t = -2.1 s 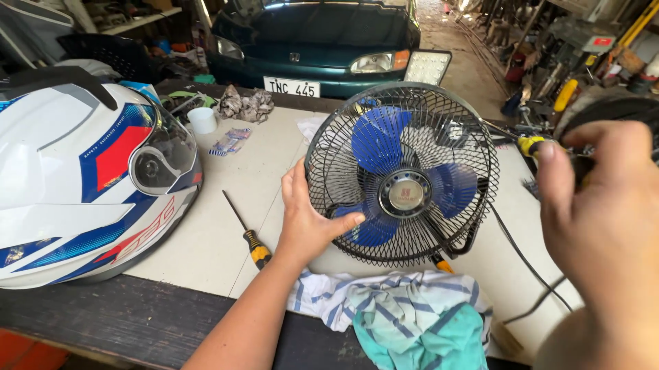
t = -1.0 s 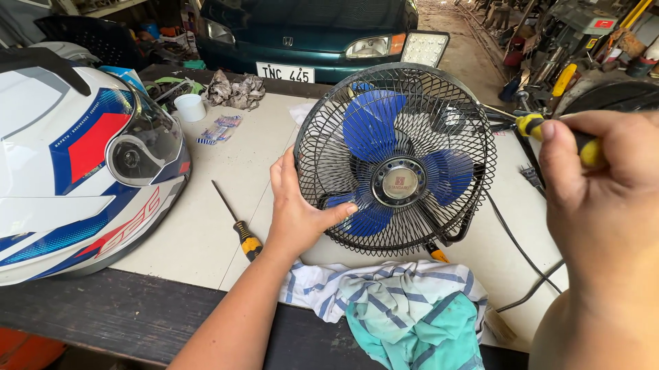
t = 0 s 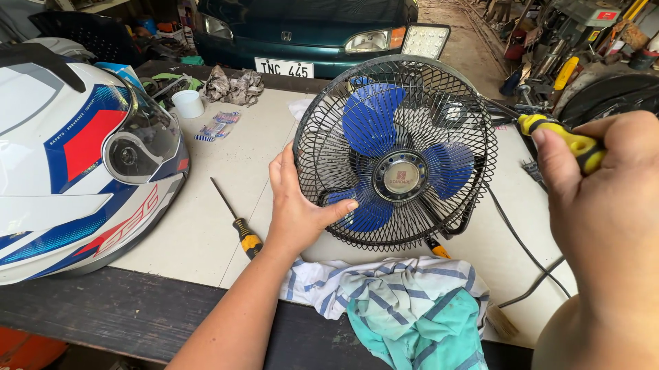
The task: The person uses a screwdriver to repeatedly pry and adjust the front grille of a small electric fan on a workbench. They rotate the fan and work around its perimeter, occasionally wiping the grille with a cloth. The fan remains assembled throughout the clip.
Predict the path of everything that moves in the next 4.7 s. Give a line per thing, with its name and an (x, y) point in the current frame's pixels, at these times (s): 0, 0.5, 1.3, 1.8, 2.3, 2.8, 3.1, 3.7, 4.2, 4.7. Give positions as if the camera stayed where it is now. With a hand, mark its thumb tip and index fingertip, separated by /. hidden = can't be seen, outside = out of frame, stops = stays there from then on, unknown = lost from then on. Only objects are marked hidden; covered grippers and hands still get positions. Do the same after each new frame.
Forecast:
yellow and black flathead screwdriver: (537, 126) (546, 120) (544, 111) (554, 113) (551, 117) (545, 116) (552, 124) (551, 139) (499, 110) (508, 120)
left hand: (356, 207)/(289, 142) (357, 208)/(290, 143) (357, 206)/(289, 142) (356, 209)/(284, 138) (355, 211)/(287, 138) (356, 210)/(289, 139) (357, 211)/(288, 139) (357, 210)/(286, 139) (354, 208)/(289, 140) (349, 201)/(298, 129)
right hand: (545, 147)/(586, 143) (582, 144)/(589, 136) (540, 126)/(581, 110) (569, 134)/(587, 112) (572, 130)/(578, 123) (561, 126)/(575, 120) (574, 136)/(578, 129) (545, 166)/(580, 143) (486, 119)/(478, 126) (498, 136)/(495, 145)

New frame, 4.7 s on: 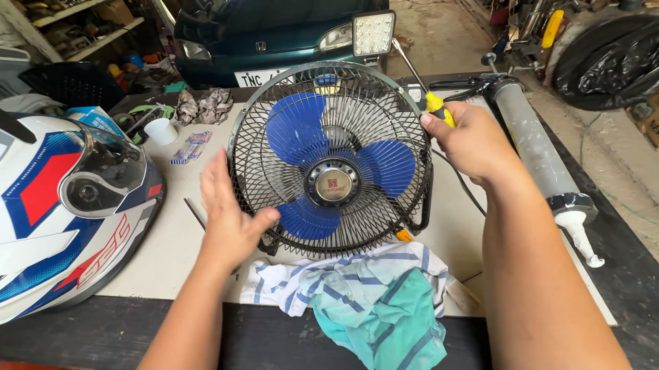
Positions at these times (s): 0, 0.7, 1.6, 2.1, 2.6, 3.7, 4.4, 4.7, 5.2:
yellow and black flathead screwdriver: (433, 102) (438, 98) (473, 100) (421, 97) (409, 92) (412, 83) (418, 82) (395, 86) (414, 52)
left hand: (285, 208)/(219, 147) (387, 132)/(383, 69) (382, 132)/(388, 81) (385, 133)/(387, 81) (385, 135)/(388, 78) (382, 134)/(386, 80) (382, 134)/(387, 82) (381, 135)/(386, 82) (382, 131)/(383, 75)
right hand: (425, 119)/(428, 128) (426, 115)/(425, 131) (477, 118)/(489, 96) (434, 110)/(437, 96) (418, 104)/(423, 87) (425, 79)/(450, 80) (447, 86)/(461, 97) (422, 105)/(427, 99) (414, 64)/(437, 27)

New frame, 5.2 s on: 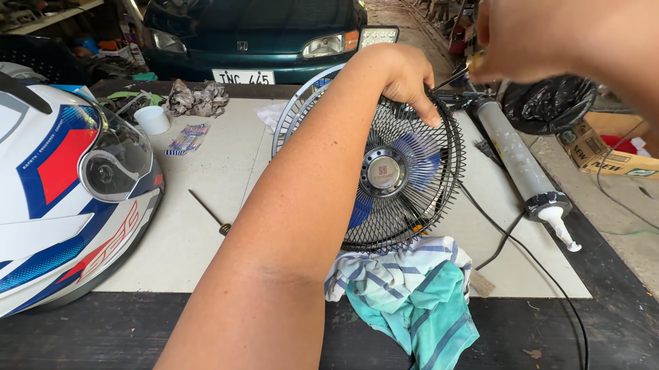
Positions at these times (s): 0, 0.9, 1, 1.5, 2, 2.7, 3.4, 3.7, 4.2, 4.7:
yellow and black flathead screwdriver: (475, 65) (474, 73) (474, 75) (473, 80) (484, 81) (480, 76) (472, 76) (465, 92) (484, 88) (457, 97)
right hand: (476, 74)/(496, 47) (482, 104)/(487, 97) (481, 101)/(486, 88) (507, 86)/(517, 85) (494, 76)/(536, 82) (505, 84)/(513, 86) (494, 78)/(510, 80) (510, 105)/(511, 97) (491, 91)/(532, 94) (488, 108)/(499, 102)

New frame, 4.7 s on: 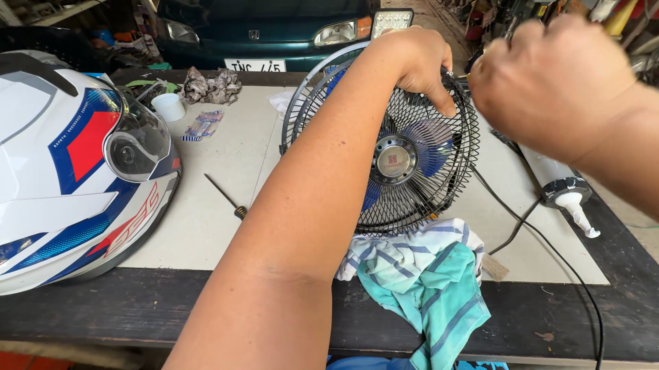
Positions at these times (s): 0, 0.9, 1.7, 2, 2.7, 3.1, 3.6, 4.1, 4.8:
small black fan with blue blades: (380, 140) (397, 145) (384, 143) (388, 139) (390, 137) (390, 139) (388, 140) (382, 143) (380, 144)
left hand: (445, 119)/(442, 64) (374, 166)/(330, 95) (361, 187)/(309, 141) (351, 175)/(316, 122) (352, 161)/(288, 103) (349, 162)/(293, 107) (348, 163)/(283, 105) (344, 163)/(275, 109) (343, 162)/(277, 110)
right hand: (507, 87)/(519, 81) (457, 77)/(462, 87) (456, 76)/(460, 90) (457, 75)/(460, 92) (458, 80)/(464, 95) (457, 81)/(463, 95) (456, 82)/(463, 95) (454, 81)/(461, 92) (469, 78)/(492, 74)

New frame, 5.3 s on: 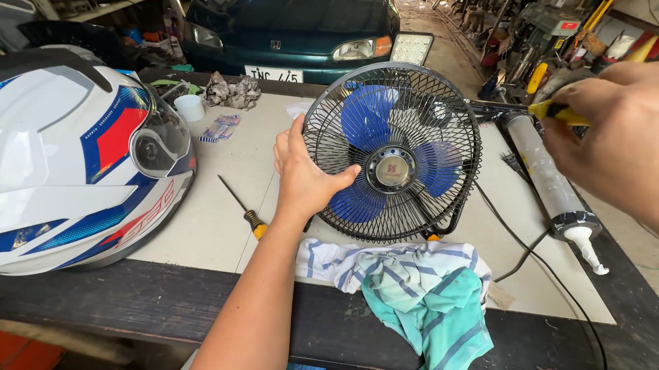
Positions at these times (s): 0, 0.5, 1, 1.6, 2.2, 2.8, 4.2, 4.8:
small black fan with blue blades: (391, 153) (392, 154) (392, 153) (391, 152) (386, 148) (386, 147) (402, 148) (406, 149)
yellow and black flathead screwdriver: (540, 110) (535, 107) (532, 105) (522, 104) (512, 98) (517, 93) (478, 117) (480, 114)
left hand: (356, 173)/(298, 117) (357, 173)/(299, 117) (357, 173)/(300, 117) (357, 174)/(298, 117) (357, 171)/(297, 117) (359, 170)/(296, 117) (389, 144)/(356, 67) (435, 132)/(449, 81)
right hand: (554, 119)/(564, 100) (544, 119)/(555, 99) (541, 114)/(556, 103) (530, 108)/(560, 127) (517, 104)/(546, 120) (516, 106)/(550, 105) (450, 147)/(458, 112) (451, 143)/(464, 111)

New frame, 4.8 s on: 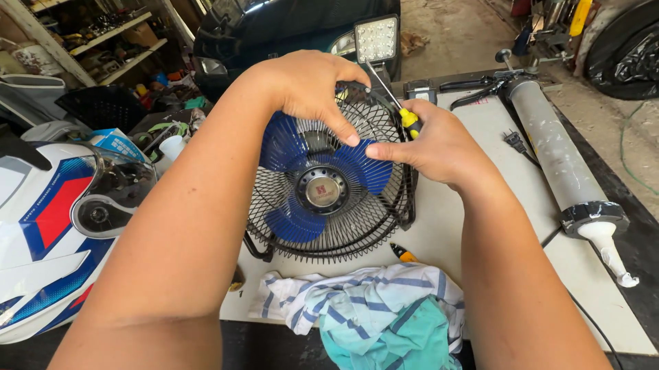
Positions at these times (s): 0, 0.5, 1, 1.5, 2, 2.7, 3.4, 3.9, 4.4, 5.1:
small black fan with blue blades: (327, 171) (320, 170) (322, 172) (321, 172) (314, 171) stops
yellow and black flathead screwdriver: (406, 115) (425, 90) (422, 60) (449, 72) (401, 84) (400, 83) (386, 82) (386, 83) (385, 84) (391, 86)
right hand: (373, 156)/(395, 113) (425, 96)/(424, 77) (412, 84)/(402, 72) (453, 87)/(463, 64) (425, 90)/(410, 76) (426, 87)/(413, 74) (405, 80)/(405, 77) (404, 78)/(398, 72) (406, 84)/(395, 72) (430, 97)/(405, 75)

